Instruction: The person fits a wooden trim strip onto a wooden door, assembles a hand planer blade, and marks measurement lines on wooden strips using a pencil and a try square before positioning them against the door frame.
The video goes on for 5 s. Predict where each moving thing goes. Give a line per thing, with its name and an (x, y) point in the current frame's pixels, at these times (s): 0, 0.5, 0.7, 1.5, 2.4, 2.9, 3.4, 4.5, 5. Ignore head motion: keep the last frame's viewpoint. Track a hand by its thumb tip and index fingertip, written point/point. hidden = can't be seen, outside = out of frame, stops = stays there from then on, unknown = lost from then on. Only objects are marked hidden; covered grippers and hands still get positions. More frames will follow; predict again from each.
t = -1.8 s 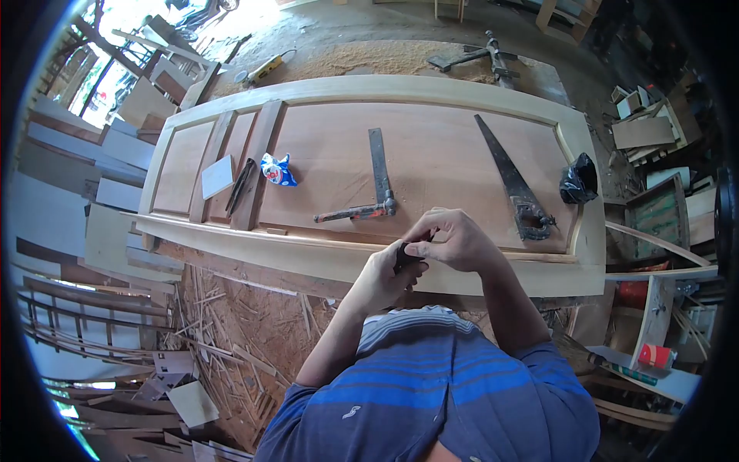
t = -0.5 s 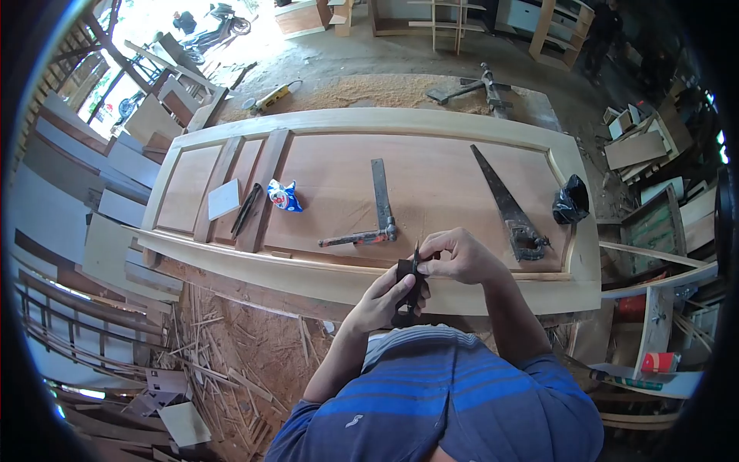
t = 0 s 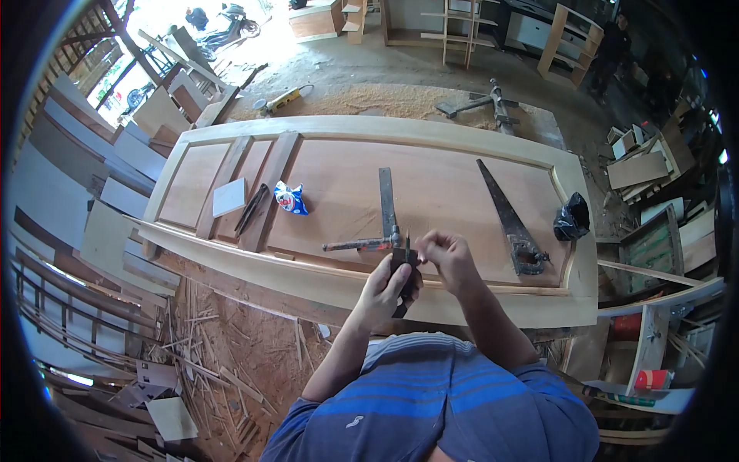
dark slotted metal planer blade: (402, 278) (392, 295) (392, 289) (410, 262) (413, 256) (420, 282) (421, 282) (425, 273) (430, 278)
dark green pencil: (408, 256) (403, 270) (397, 271) (401, 235) hidden hidden hidden hidden hidden
left hand: (406, 265)/(414, 263) (393, 272)/(409, 270) (390, 265)/(403, 261) (399, 263)/(396, 252) (388, 254)/(395, 249) (394, 260)/(399, 239) (397, 265)/(399, 245) (406, 265)/(409, 241) (409, 262)/(409, 236)
right hand: (422, 239)/(421, 250) (410, 270)/(382, 258) (402, 269)/(380, 254) (400, 237)/(397, 221) (396, 247)/(396, 220) (403, 255)/(396, 234) (407, 253)/(401, 237) (419, 237)/(408, 225) (422, 240)/(415, 225)

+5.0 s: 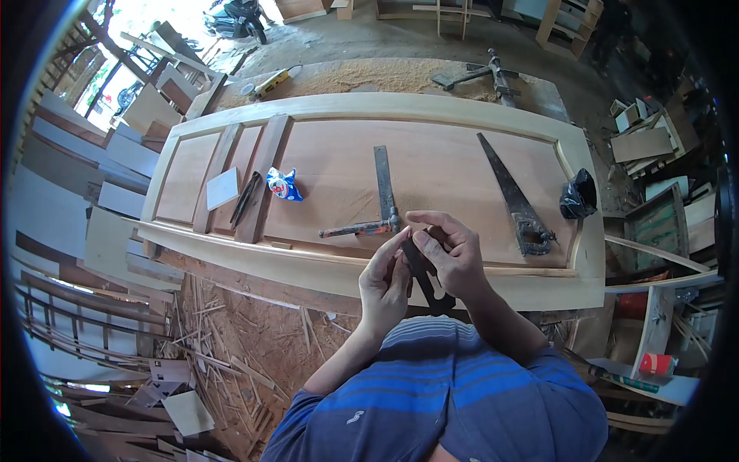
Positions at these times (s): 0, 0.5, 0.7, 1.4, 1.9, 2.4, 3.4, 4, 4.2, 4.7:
dark slotted metal planer blade: (428, 275) (435, 275) (436, 276) (439, 276) (441, 278) (443, 268) (443, 272) (445, 272) (443, 273) (446, 281)
dark green pencil: hidden hidden hidden hidden (412, 259) (412, 252) hidden hidden hidden (417, 275)
left hand: (406, 256)/(404, 228) (409, 256)/(408, 228) (411, 258)/(411, 231) (406, 254)/(411, 228) (404, 253)/(411, 226) (404, 251)/(408, 222) (411, 254)/(418, 224) (415, 256)/(423, 228) (421, 256)/(426, 228) (411, 252)/(416, 226)
right hand: (419, 233)/(410, 216) (426, 233)/(415, 218) (427, 231)/(417, 217) (427, 231)/(418, 214) (429, 231)/(422, 213) (435, 222)/(427, 204) (435, 222)/(429, 207) (438, 227)/(433, 213) (440, 225)/(438, 210) (437, 235)/(434, 222)

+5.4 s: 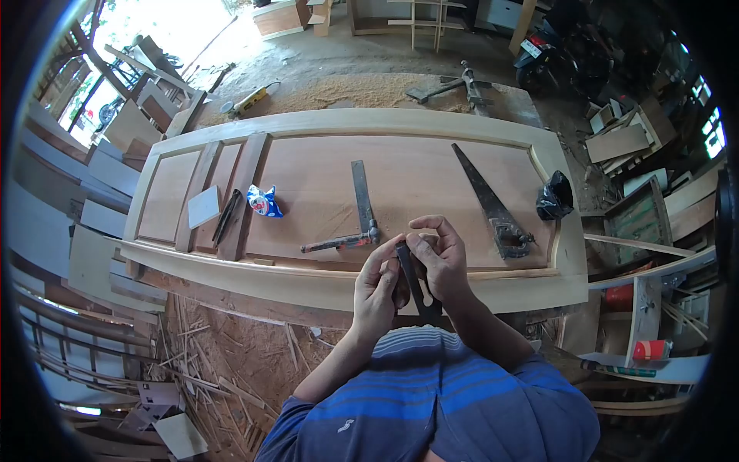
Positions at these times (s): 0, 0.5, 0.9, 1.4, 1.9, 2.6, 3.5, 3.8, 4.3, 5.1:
dark slotted metal planer blade: (420, 284) (412, 277) (397, 279) (429, 293) (506, 369) (584, 446) (592, 451) (626, 432) (649, 402) (678, 275)
dark green pencil: (390, 272) (384, 267) (382, 269) (417, 281) (490, 359) hidden hidden hidden (652, 395) hidden
left hand: (391, 261)/(399, 237) (379, 252)/(384, 227) (379, 250)/(394, 234) (416, 267)/(431, 251) (503, 338)/(514, 320) (594, 431)/(600, 417) (603, 436)/(610, 426) (634, 418)/(640, 406) (660, 385)/(662, 374) (678, 261)/(677, 253)
right hand: (412, 233)/(412, 224) (408, 229)/(409, 222) (403, 236)/(409, 228) (456, 259)/(459, 257) (528, 335)/(532, 324) (608, 425)/(612, 420) (614, 432)/(618, 426) (644, 414)/(647, 410) (662, 385)/(663, 380) (683, 257)/(682, 254)

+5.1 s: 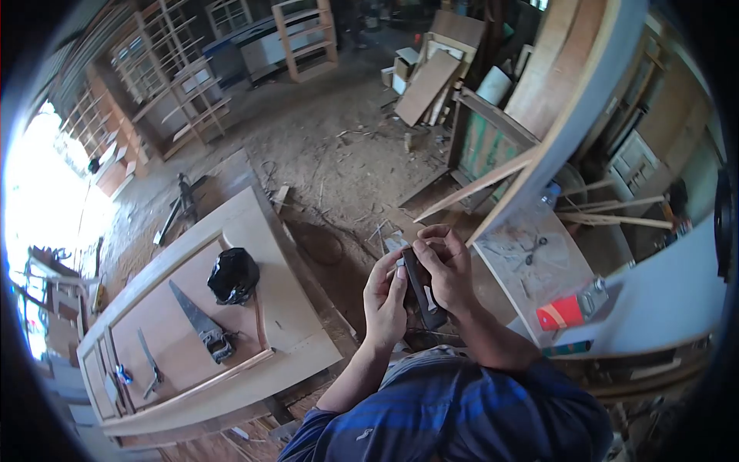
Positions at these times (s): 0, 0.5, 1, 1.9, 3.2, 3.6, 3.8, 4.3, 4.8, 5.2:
dark slotted metal planer blade: (424, 289) (339, 212) (299, 145) (231, 112) (252, 80) stops
dark green pencil: hidden hidden (287, 161) hidden hidden hidden hidden (242, 86) hidden hidden
left hand: (399, 265)/(399, 245) (278, 245)/(281, 238) (269, 147)/(269, 143) (217, 116)/(216, 114) (238, 80)/(236, 79) stops
right hand: (421, 242)/(422, 234) (321, 182)/(322, 183) (275, 132)/(273, 130) (217, 109)/(215, 110) (239, 77)/(237, 77) stops

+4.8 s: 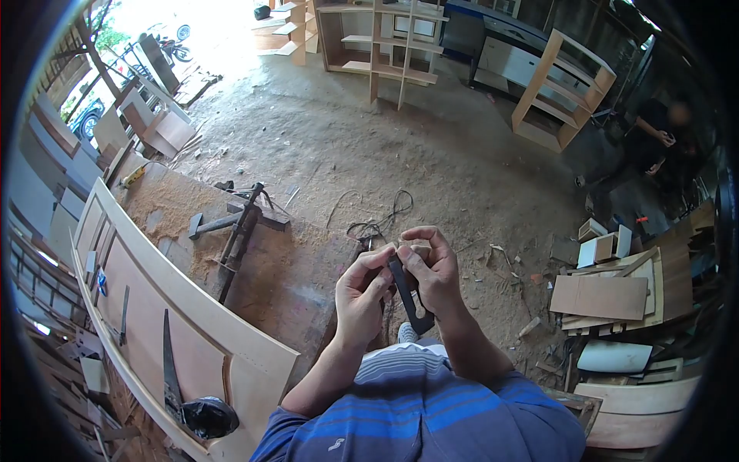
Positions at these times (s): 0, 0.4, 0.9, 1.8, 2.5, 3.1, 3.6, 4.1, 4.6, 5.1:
dark slotted metal planer blade: (411, 296) (410, 292) (414, 293) (329, 324) (260, 380) (247, 391) stops
dark green pencil: hidden hidden hidden hidden (234, 449) outside (189, 449) (192, 444) outside outside
long wooden trim strip: (109, 340) (109, 340) (109, 340) (109, 340) (109, 340) (109, 340) (109, 340) (114, 401) (119, 409) (127, 402)
left hand: (387, 270)/(388, 255) (389, 269)/(389, 252) (388, 268)/(390, 251) (300, 326)/(295, 307) (208, 441)/(215, 436) outside outside (190, 453)/(186, 445) outside/(207, 461) (190, 451)/(189, 445)
right hand: (403, 248)/(406, 235) (403, 244)/(406, 233) (406, 245)/(408, 233) (296, 295)/(292, 283) (250, 363)/(249, 358) outside (194, 457)/(188, 455) (203, 461)/(193, 452) outside outside

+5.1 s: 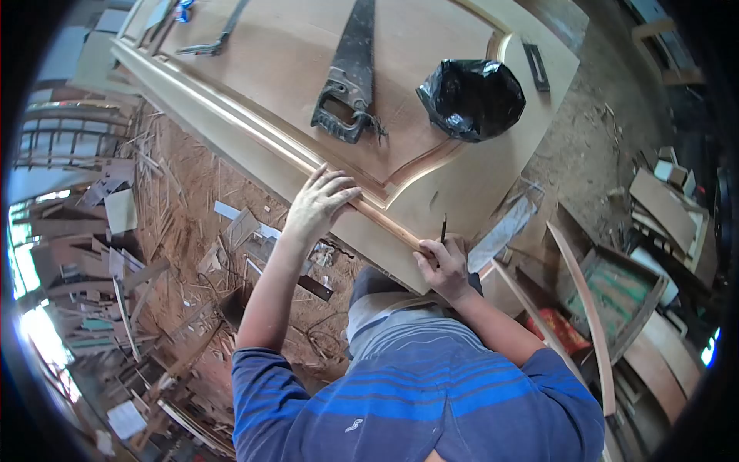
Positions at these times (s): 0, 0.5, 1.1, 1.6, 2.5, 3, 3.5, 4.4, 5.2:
dark green pencil: (443, 234) (418, 218) (417, 216) (413, 217) (415, 218) (417, 217) (436, 223) (422, 223) (408, 224)
long wooden trim strip: (219, 109) (221, 107) (222, 107) (225, 107) (223, 103) (226, 104) (225, 104) (218, 99) (200, 92)
left hand: (352, 207)/(360, 189) (329, 184)/(334, 172) (322, 179)/(330, 166) (323, 178)/(329, 166) (336, 191)/(345, 168) (361, 206)/(362, 192) (358, 205)/(361, 192) (358, 207)/(360, 195) (353, 216)/(354, 207)
right hand: (419, 257)/(423, 245) (390, 234)/(398, 222) (391, 230)/(401, 222) (390, 231)/(401, 222) (395, 231)/(403, 223) (394, 230)/(402, 224) (407, 237)/(421, 215) (399, 233)/(409, 214) (388, 241)/(391, 233)

